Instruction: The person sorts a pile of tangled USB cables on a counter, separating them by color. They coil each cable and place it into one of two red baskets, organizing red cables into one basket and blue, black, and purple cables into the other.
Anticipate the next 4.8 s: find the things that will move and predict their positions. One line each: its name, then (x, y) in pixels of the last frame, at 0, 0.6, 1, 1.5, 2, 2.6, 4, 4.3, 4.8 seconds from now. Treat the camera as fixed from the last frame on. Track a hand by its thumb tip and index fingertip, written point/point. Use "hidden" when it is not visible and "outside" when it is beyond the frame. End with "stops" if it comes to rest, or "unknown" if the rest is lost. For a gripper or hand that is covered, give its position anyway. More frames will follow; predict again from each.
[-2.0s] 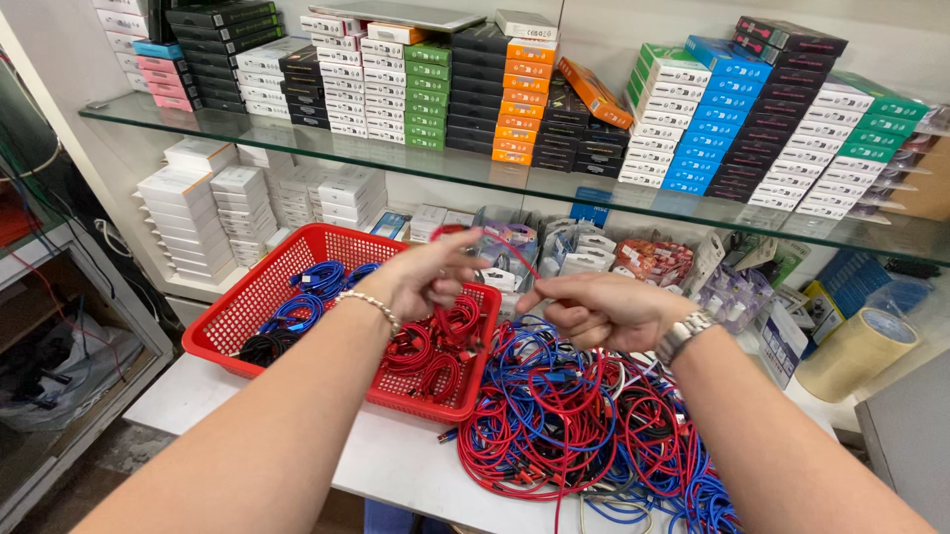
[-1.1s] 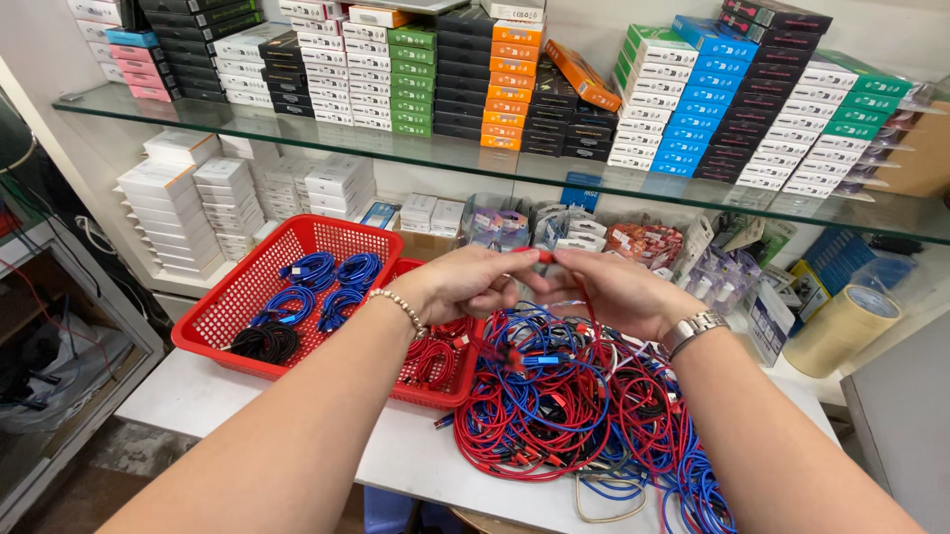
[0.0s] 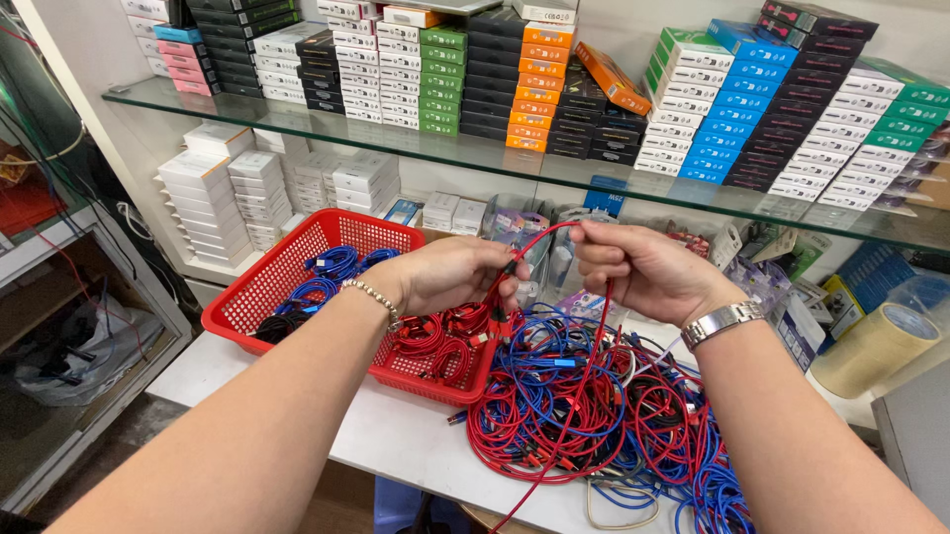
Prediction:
red braided USB cable: (537, 245) (512, 265) (546, 264) (512, 278) (525, 290) (516, 294) (527, 234) (489, 247) (486, 280)
left hand: (516, 259)/(524, 284) (519, 206)/(540, 224) (539, 255)/(536, 294) (530, 231)/(542, 243) (531, 246)/(522, 277) (522, 259)/(508, 306) (526, 178)/(539, 191) (509, 235)/(487, 234) (500, 231)/(505, 261)
right hand: (590, 218)/(578, 241) (506, 306)/(469, 334) (652, 225)/(643, 239) (517, 336)/(489, 355) (609, 282)/(598, 289) (572, 270)/(547, 282) (539, 272)/(523, 282) (487, 289)/(482, 306) (504, 253)/(494, 276)

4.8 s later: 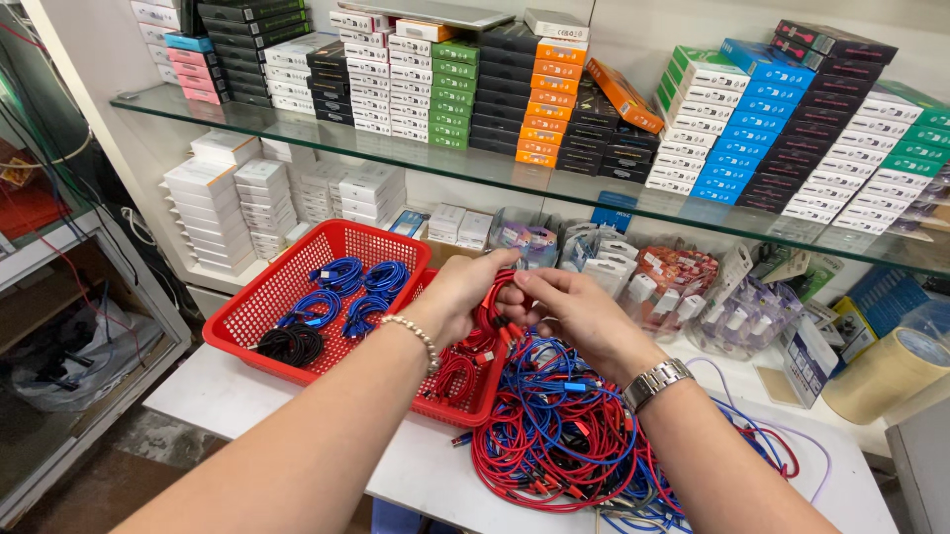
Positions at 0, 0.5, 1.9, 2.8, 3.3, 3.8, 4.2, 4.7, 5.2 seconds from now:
red braided USB cable: (500, 301) (523, 296) (581, 340) (450, 358) (447, 356) (462, 360) stops
blue braided USB cable: hidden hidden hidden hidden hidden hidden hidden (640, 394) (685, 311)
left hand: (515, 250)/(519, 281) (514, 289)/(518, 299) (558, 332)/(567, 347) (434, 366)/(425, 364) (444, 368)/(443, 372) (486, 323)/(475, 316) (590, 337)/(587, 338) (612, 362)/(612, 349) (629, 321)/(640, 337)
right hand: (519, 275)/(508, 297) (544, 289)/(537, 297) (614, 356)/(585, 346) (461, 347)/(467, 337) (471, 336)/(466, 327) (509, 310)/(515, 314) (635, 403)/(631, 393) (644, 428)/(642, 399) (747, 261)/(736, 281)

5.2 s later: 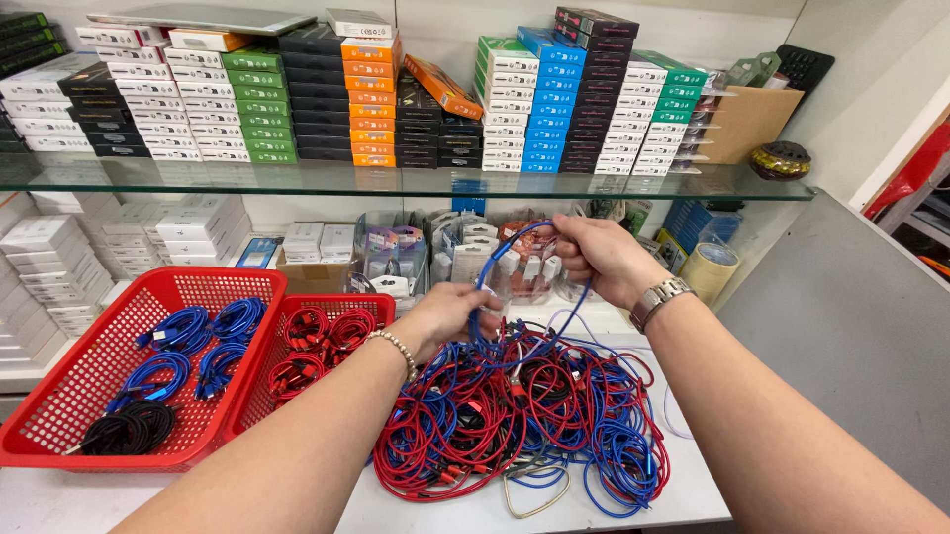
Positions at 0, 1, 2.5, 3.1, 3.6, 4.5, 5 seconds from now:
blue braided USB cable: (522, 274) (479, 258) (507, 277) (472, 321) (404, 286) (332, 316) (361, 263)
left hand: (481, 296)/(495, 308) (453, 238)/(465, 260) (429, 278)/(431, 290) (460, 263)/(478, 278) (381, 222)/(394, 243) (336, 226)/(355, 248) (337, 195)/(361, 194)
right hand: (556, 219)/(553, 238) (548, 240)/(522, 269) (580, 214)/(564, 254) (474, 312)/(468, 325) (442, 282)/(434, 298) (371, 359)/(373, 388) (384, 387)/(404, 409)

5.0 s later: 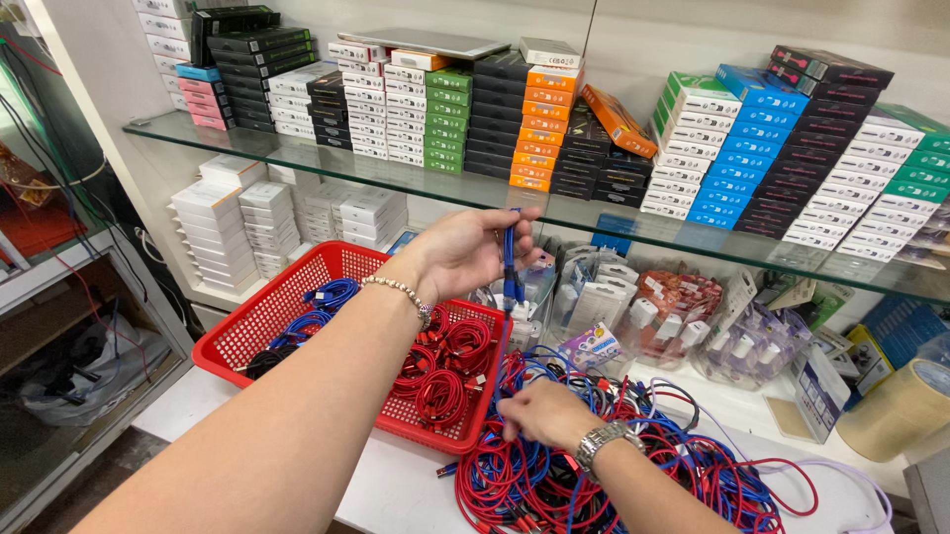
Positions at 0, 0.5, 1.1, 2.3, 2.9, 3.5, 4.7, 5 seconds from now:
blue braided USB cable: (511, 282) (527, 289) (519, 258) (457, 324) (452, 261) (536, 284) (466, 311) (489, 307)
left hand: (508, 213)/(530, 216) (497, 288)/(496, 298) (506, 200)/(523, 210) (451, 329)/(446, 345) (469, 218)/(474, 215) (528, 230)/(534, 249) (425, 331)/(411, 342) (489, 259)/(483, 281)
right hand: (500, 406)/(513, 435) (606, 274)/(588, 295) (521, 348)/(506, 364) (647, 291)/(627, 302) (475, 368)/(467, 400) (578, 294)/(568, 304) (642, 313)/(630, 319) (652, 336)/(657, 341)

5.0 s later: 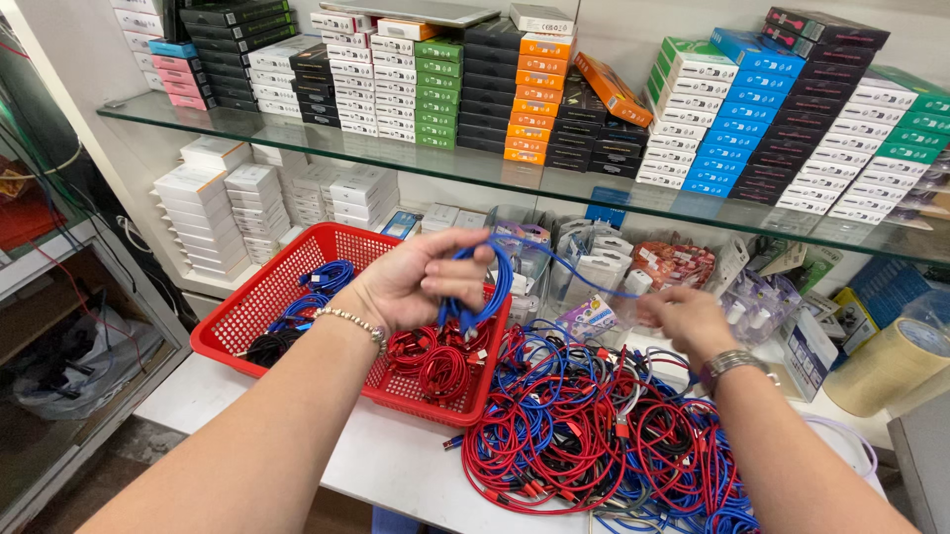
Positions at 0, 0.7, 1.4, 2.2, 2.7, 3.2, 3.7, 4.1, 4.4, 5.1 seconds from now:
blue braided USB cable: (479, 282) (503, 329) (509, 296) (524, 321) (525, 311) (462, 296) (348, 285) (304, 301) (298, 303) (303, 310)
left hand: (478, 231)/(472, 254) (520, 299)/(514, 327) (517, 284)/(500, 286) (559, 290)/(555, 308) (527, 297)/(536, 296) (455, 282)/(445, 272) (311, 277)/(315, 284) (281, 297)/(272, 295) (280, 291)/(266, 289) (482, 274)/(483, 279)
right hand: (642, 304)/(646, 308) (597, 278)/(579, 292) (519, 313)/(515, 317) (546, 307)/(538, 305) (549, 307)/(534, 302) (467, 288)/(470, 283) (355, 269)/(359, 266) (302, 290)/(309, 289) (294, 285)/(298, 278) (494, 281)/(488, 286)

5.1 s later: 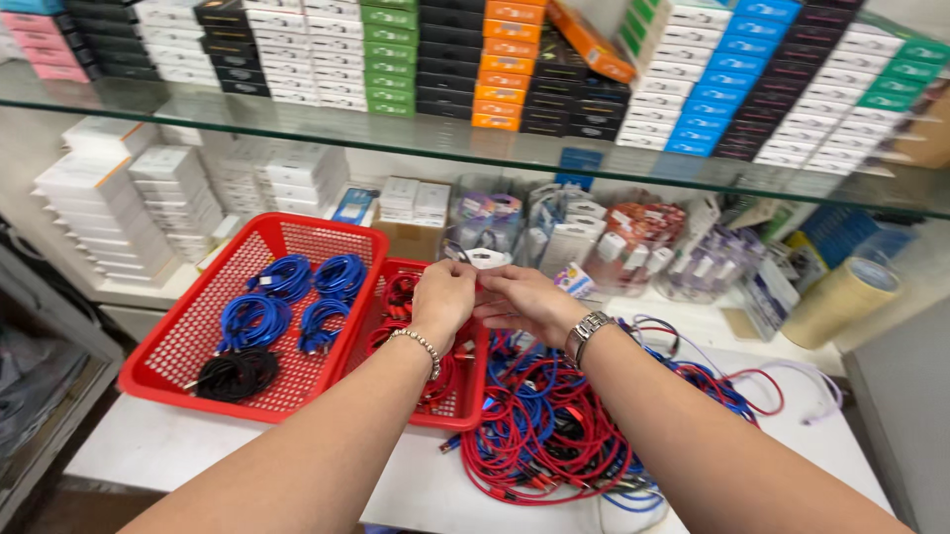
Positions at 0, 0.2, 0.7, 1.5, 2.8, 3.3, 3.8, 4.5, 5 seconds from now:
red braided USB cable: hidden hidden (705, 434) (790, 356) (732, 452) stops
red braided USB cable: hidden hidden hidden (585, 455) (528, 450) (556, 345) (657, 291) (676, 327) (630, 292)
left hand: (469, 270)/(469, 273) (556, 288)/(554, 289) (664, 354)/(654, 361) (662, 401)/(650, 379) (534, 334)/(539, 338) (552, 319)/(572, 345) (615, 273)/(616, 288) (657, 321)/(652, 331) (624, 255)/(634, 266)
right hand: (485, 277)/(475, 281) (588, 314)/(581, 320) (671, 408)/(692, 425) (823, 281)/(785, 279) (550, 454)/(531, 439) (583, 322)/(577, 323) (708, 260)/(705, 273) (845, 208)/(844, 249) (715, 352)/(699, 336)

